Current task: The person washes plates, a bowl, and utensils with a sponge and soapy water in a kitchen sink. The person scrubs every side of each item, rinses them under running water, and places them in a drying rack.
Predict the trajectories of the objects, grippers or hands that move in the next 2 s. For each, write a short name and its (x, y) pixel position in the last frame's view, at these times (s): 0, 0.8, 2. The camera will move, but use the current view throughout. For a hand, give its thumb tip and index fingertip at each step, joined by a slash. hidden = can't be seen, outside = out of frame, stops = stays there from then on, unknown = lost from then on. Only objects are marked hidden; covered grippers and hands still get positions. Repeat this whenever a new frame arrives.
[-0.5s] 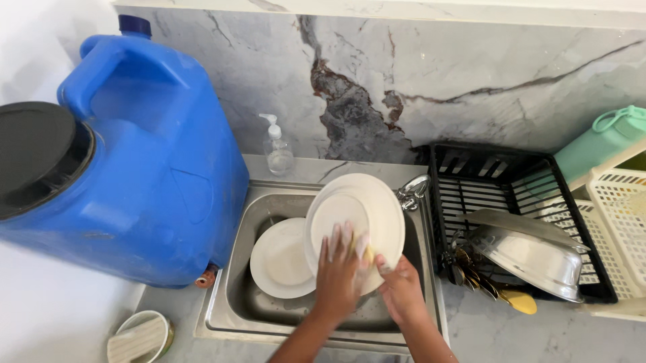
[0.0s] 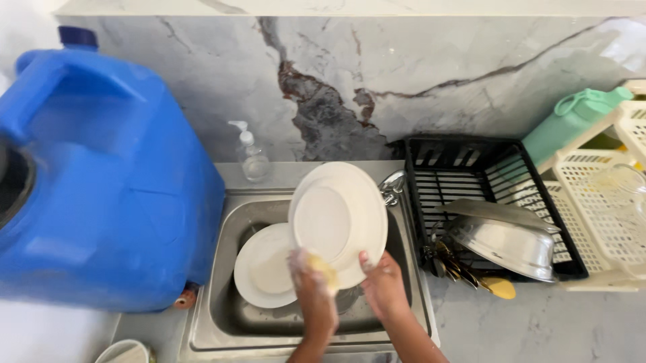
white plate: (338, 223) (297, 236) (272, 257)
yellow sponge: (322, 271) (281, 229) (313, 258)
left hand: (314, 271)/(302, 253) (280, 254)/(285, 226) (321, 248)/(316, 244)
right hand: (362, 259)/(357, 245) (345, 299)/(339, 297) (369, 193)/(369, 203)

